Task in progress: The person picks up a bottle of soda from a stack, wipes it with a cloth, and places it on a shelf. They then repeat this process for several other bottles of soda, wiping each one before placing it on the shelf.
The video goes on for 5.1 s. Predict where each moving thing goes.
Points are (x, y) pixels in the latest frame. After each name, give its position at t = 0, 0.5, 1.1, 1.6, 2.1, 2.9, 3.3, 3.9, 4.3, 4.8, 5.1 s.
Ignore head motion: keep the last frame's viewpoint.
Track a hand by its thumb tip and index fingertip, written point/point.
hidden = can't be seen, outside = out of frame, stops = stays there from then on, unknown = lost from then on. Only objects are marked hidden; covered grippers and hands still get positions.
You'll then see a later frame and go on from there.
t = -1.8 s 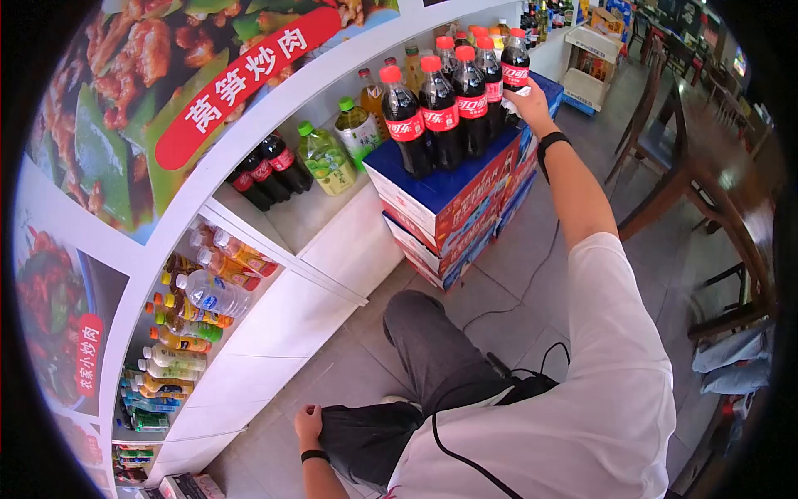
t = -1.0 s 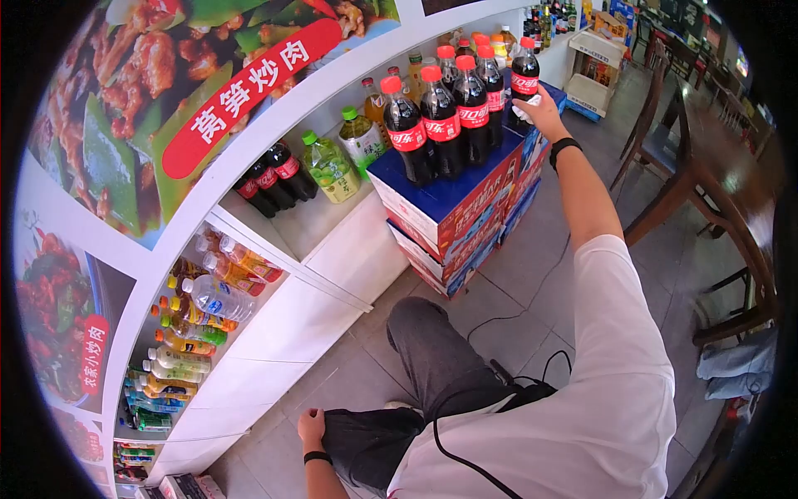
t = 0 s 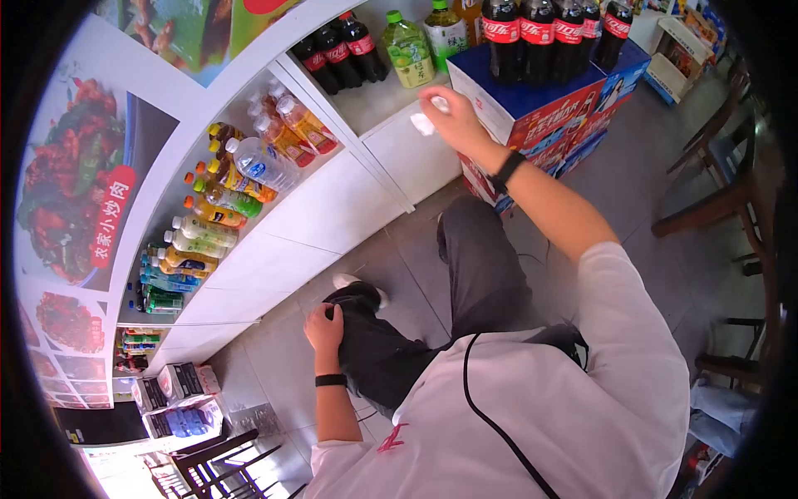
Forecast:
white wiping cloth: (426, 120) (354, 42) (371, 79) (368, 185) (339, 196) (375, 167) (348, 170) (360, 177) (369, 180) (352, 183) (363, 174)
red-capped cola bottle: (363, 49) (362, 50) (371, 77) (357, 192) (341, 206) (379, 211) (389, 217) (378, 210) (382, 218) (370, 216) (378, 213)
left hand: (338, 307)/(332, 309) (343, 294)/(338, 295) (320, 314)/(320, 327) (340, 327)/(338, 335) (357, 210)/(339, 184) (357, 195)/(366, 185) (360, 188)/(366, 181) (352, 185)/(362, 180) (358, 194)/(361, 187) (343, 196)/(351, 188) (355, 191)/(360, 182)
right hand: (425, 108)/(422, 101) (343, 29)/(357, 13) (358, 65)/(367, 59) (349, 184)/(340, 170) (326, 202)/(317, 190) (379, 156)/(373, 153) (356, 178)/(346, 169) (362, 175)/(361, 161) (369, 169)/(358, 167) (354, 181)/(350, 176) (364, 167)/(359, 173)

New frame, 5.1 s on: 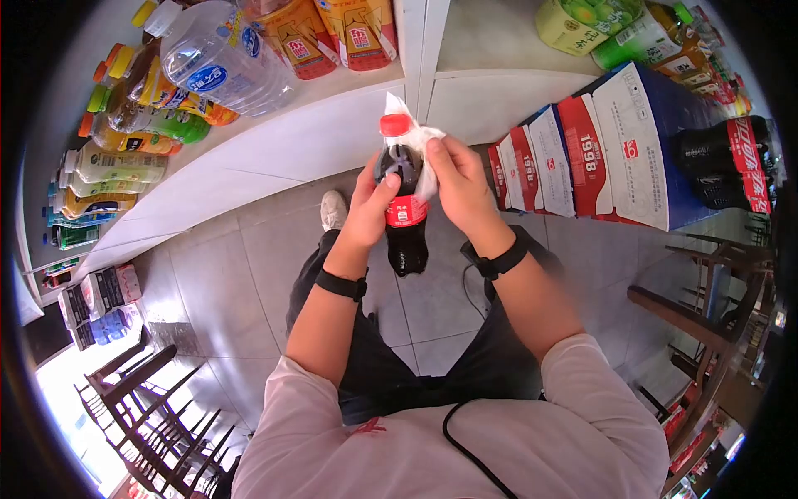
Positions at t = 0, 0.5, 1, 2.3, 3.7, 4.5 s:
white wiping cloth: (421, 150) (405, 163) (429, 119) (412, 145) (411, 156) (450, 155)
red-capped cola bottle: (403, 200) (396, 198) (415, 208) (390, 198) (398, 191) (423, 220)
left hand: (393, 173)/(398, 147) (359, 158)/(401, 149) (408, 197)/(399, 137) (344, 159)/(405, 151) (360, 146)/(405, 149) (424, 185)/(443, 173)
right hand: (431, 142)/(410, 141) (407, 165)/(398, 139) (450, 139)/(425, 145) (407, 173)/(405, 160) (426, 177)/(412, 148) (452, 145)/(441, 135)

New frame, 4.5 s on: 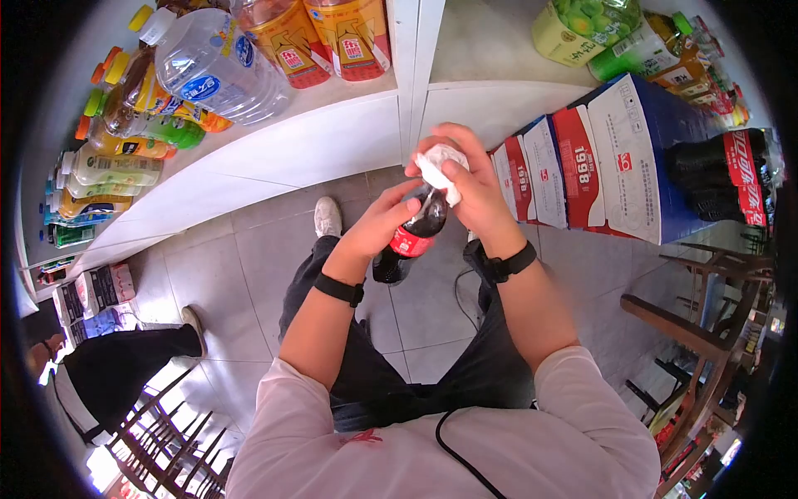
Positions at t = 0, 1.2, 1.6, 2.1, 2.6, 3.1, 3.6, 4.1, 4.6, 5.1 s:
white wiping cloth: (440, 168) (467, 142) (449, 155) (445, 158) (440, 161) (436, 147) (416, 174) (414, 193) (416, 204) (410, 210)
red-capped cola bottle: (413, 232) (413, 225) (413, 224) (413, 226) (412, 227) (410, 223) (401, 210) (402, 212) stops
left hand: (414, 198)/(435, 185) (415, 188)/(432, 183) (414, 187)/(431, 183) (417, 186)/(435, 185) (417, 189)/(434, 181) (409, 176)/(430, 187) (383, 162)/(412, 167) (383, 162)/(415, 172) stops
right hand: (442, 158)/(431, 148) (488, 125)/(442, 118) (463, 134)/(430, 133) (431, 157)/(428, 142) (430, 157)/(422, 149) (445, 148)/(426, 144) (422, 181)/(411, 155) (418, 201)/(409, 180) (420, 200)/(413, 184) (415, 211)/(407, 195)

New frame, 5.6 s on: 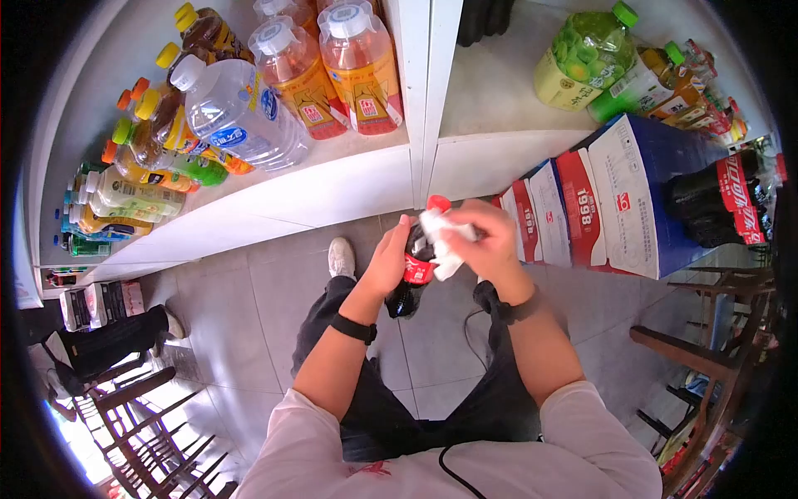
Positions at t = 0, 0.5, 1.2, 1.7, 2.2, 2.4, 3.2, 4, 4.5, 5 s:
white wiping cloth: (444, 240) (447, 216) (482, 205) (460, 218) (460, 219) (454, 213) (422, 222) (411, 450) outside outside
red-capped cola bottle: (416, 261) (424, 274) (444, 272) (440, 267) (434, 258) (428, 246) (431, 223) (404, 375) outside outside
left hand: (403, 212)/(433, 227) (407, 219)/(447, 245) (435, 244)/(461, 240) (419, 258)/(460, 262) (416, 254)/(452, 251) (405, 235)/(446, 238) (441, 248)/(425, 217) (335, 374)/(418, 358) outside/(414, 493) outside
right hand: (444, 232)/(445, 217) (452, 208)/(433, 192) (480, 193)/(469, 192) (465, 198)/(431, 209) (460, 200)/(442, 191) (456, 210)/(459, 195) (430, 236)/(424, 218) (417, 447)/(409, 458) outside outside

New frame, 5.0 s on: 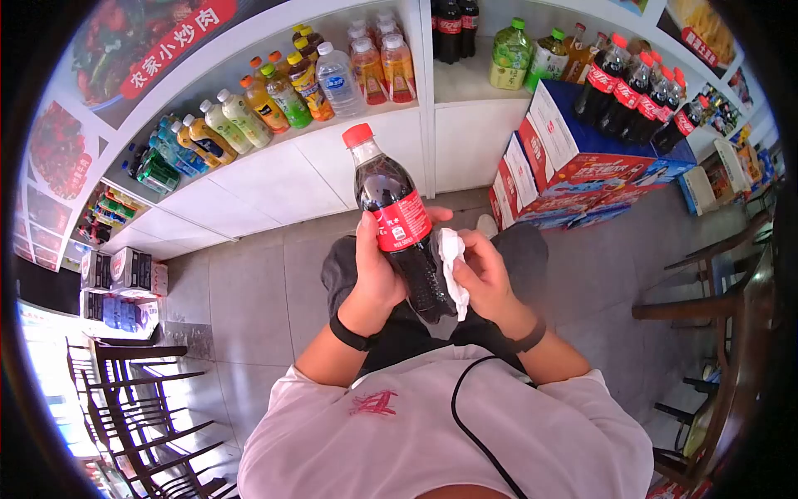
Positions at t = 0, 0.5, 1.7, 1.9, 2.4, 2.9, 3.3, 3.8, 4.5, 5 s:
white wiping cloth: (453, 268) (448, 256) (470, 274) (478, 252) (491, 252) (481, 268) (488, 256) (515, 261) (586, 235) (682, 165)
red-capped cola bottle: (401, 223) (405, 209) (464, 242) (469, 246) (478, 241) (462, 226) (487, 227) (504, 200) (599, 182) (688, 141)
left hand: (350, 209)/(423, 202) (417, 207)/(410, 192) (474, 267)/(463, 215) (478, 268)/(465, 212) (487, 265)/(471, 214) (456, 228)/(446, 203) (475, 243)/(453, 195) (482, 261)/(476, 209) (483, 244)/(481, 206) (400, 248)/(386, 246)
right hand: (449, 266)/(448, 243) (436, 265)/(449, 232) (475, 227)/(456, 227) (487, 228)/(475, 233) (492, 233)/(494, 237) (452, 270)/(478, 239) (457, 266)/(483, 215) (489, 250)/(499, 196) (572, 203)/(589, 173) (681, 140)/(688, 136)

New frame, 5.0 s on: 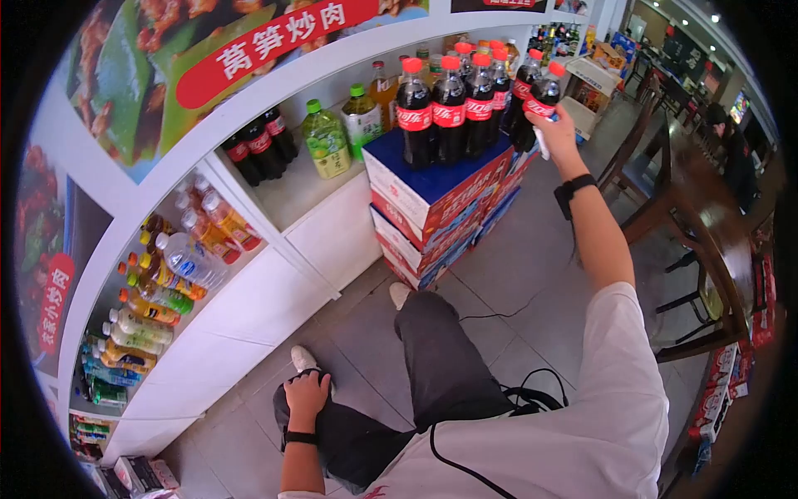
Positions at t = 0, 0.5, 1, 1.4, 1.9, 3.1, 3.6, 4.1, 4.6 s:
white wiping cloth: (542, 137) (524, 126) (517, 152) (516, 155) (513, 157) (273, 144) (281, 170) (373, 322) (382, 327)
red-capped cola bottle: (537, 109) (519, 96) stops
red-capped cola bottle: (262, 148) (262, 148) (262, 148) (262, 148) (262, 148) hidden (266, 156) (345, 322) (354, 347)
left hand: (327, 378)/(315, 381) (332, 377)/(318, 381) (330, 379)/(317, 381) (331, 380)/(318, 381) (331, 382)/(318, 381) (321, 382)/(311, 382) (324, 382)/(313, 384) (354, 369)/(321, 339) (371, 360)/(357, 344)
right hand: (528, 114)/(535, 103) (512, 101)/(523, 89) (504, 126)/(524, 117) (504, 127)/(516, 120) (509, 126)/(523, 124) (242, 125)/(247, 112) (255, 148)/(269, 137) (342, 302)/(351, 291) (370, 290)/(359, 307)

